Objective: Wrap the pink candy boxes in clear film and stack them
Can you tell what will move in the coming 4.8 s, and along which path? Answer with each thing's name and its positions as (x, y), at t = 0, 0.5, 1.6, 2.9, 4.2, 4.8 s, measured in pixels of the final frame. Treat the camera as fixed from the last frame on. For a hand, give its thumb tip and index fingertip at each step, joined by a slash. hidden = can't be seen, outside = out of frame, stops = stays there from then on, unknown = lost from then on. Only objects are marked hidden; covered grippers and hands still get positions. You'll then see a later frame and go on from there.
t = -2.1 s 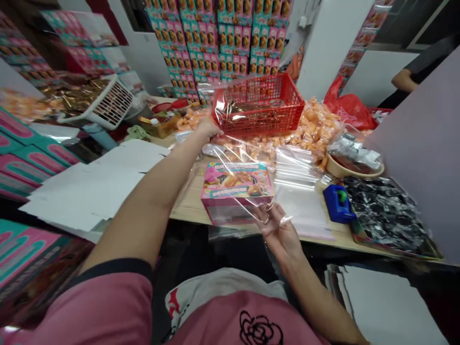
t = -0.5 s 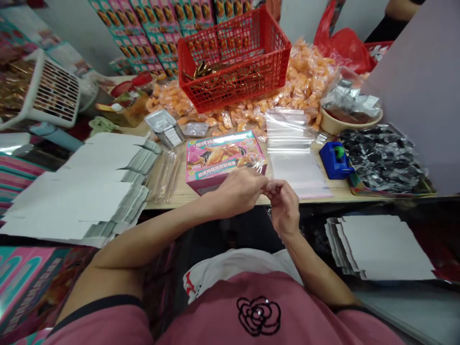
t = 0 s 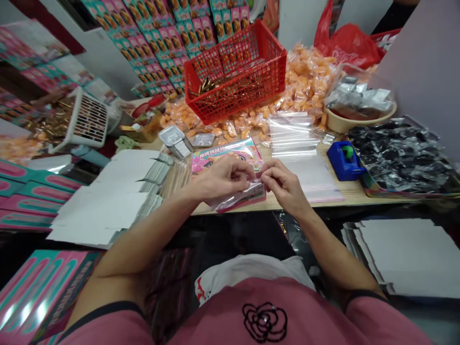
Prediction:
clear plastic film bag: (237, 192) (236, 191) (242, 194) (235, 191) (232, 187) (230, 184)
left hand: (250, 187)/(255, 188) (253, 181)/(248, 191) (225, 203)/(226, 204) unknown
right hand: (262, 176)/(261, 185) (262, 180)/(257, 179) (266, 192)/(262, 190) (263, 177)/(266, 185) (239, 240)/(236, 244) (263, 231)/(265, 233)

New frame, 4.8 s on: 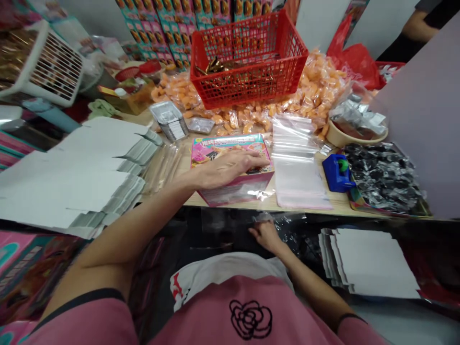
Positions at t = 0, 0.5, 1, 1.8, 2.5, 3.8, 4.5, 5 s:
clear plastic film bag: (241, 180) (245, 160) (233, 177) (239, 198) (228, 173) (232, 174) (228, 166) (228, 162)
left hand: (259, 166)/(269, 170) (258, 166)/(264, 168) (169, 162)/(196, 161) (208, 225)/(207, 226) (188, 192)/(188, 195) (188, 203)/(187, 206) (189, 191)/(188, 195) (190, 187)/(190, 189)
right hand: (252, 230)/(253, 232) (308, 195)/(287, 202) (285, 211)/(289, 213) (285, 213)/(288, 213) (270, 178)/(276, 173) (273, 187)/(277, 181) (271, 175)/(275, 178) (272, 174)/(274, 177)

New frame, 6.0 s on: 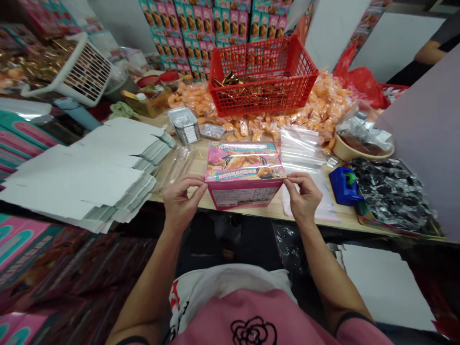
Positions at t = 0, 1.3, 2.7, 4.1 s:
left hand: (206, 185)/(206, 187) (206, 182)/(205, 185) (231, 184)/(194, 159) unknown
right hand: (286, 179)/(286, 182) (285, 178)/(285, 180) (263, 181)/(289, 163) (264, 163)/(260, 165)

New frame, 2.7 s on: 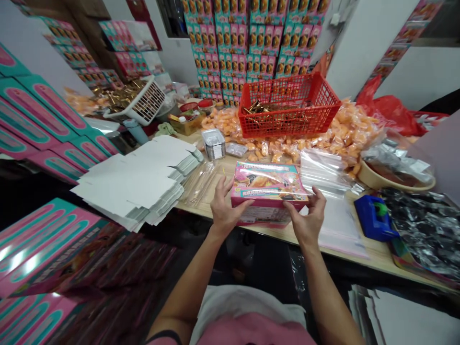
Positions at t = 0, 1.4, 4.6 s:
stack of pink candy boxes: (268, 192) (266, 193) (268, 204)
clear plastic film bag: (269, 184) (266, 185) (271, 175)
right hand: (284, 201)/(312, 186) (287, 183)/(281, 185) (301, 161)/(303, 161)

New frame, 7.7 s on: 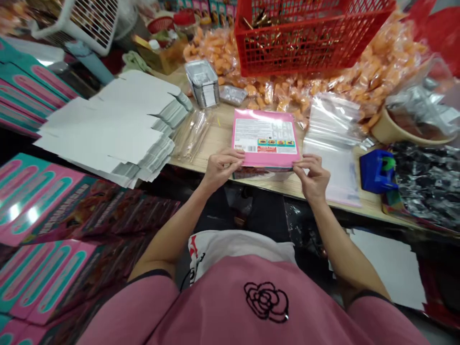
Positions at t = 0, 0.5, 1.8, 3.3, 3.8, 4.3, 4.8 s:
clear plastic film bag: (265, 147) (266, 146) (264, 140) (250, 143) (250, 143) (263, 145) (265, 147)
right hand: (292, 166)/(294, 169) (293, 161)/(295, 169) (265, 164)/(271, 166) (239, 171)/(238, 172) (242, 174)/(241, 180) (345, 214)/(356, 230) (312, 248)/(317, 256)

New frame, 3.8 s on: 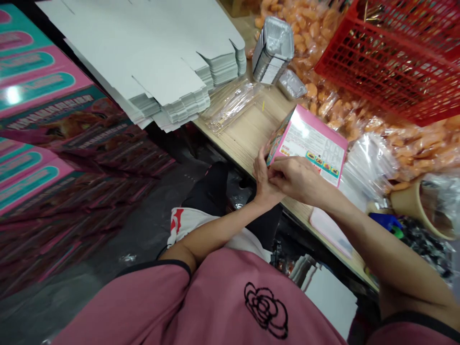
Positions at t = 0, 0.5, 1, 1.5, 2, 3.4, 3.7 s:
clear plastic film bag: (308, 153) (312, 159) (310, 162) (309, 161) (315, 162) stops
right hand: (277, 179)/(272, 184) (434, 320)/(407, 323) (291, 270)/(290, 278) (319, 211)/(320, 215) (346, 194)/(341, 200) (302, 174)/(309, 179) (301, 173)/(305, 180)

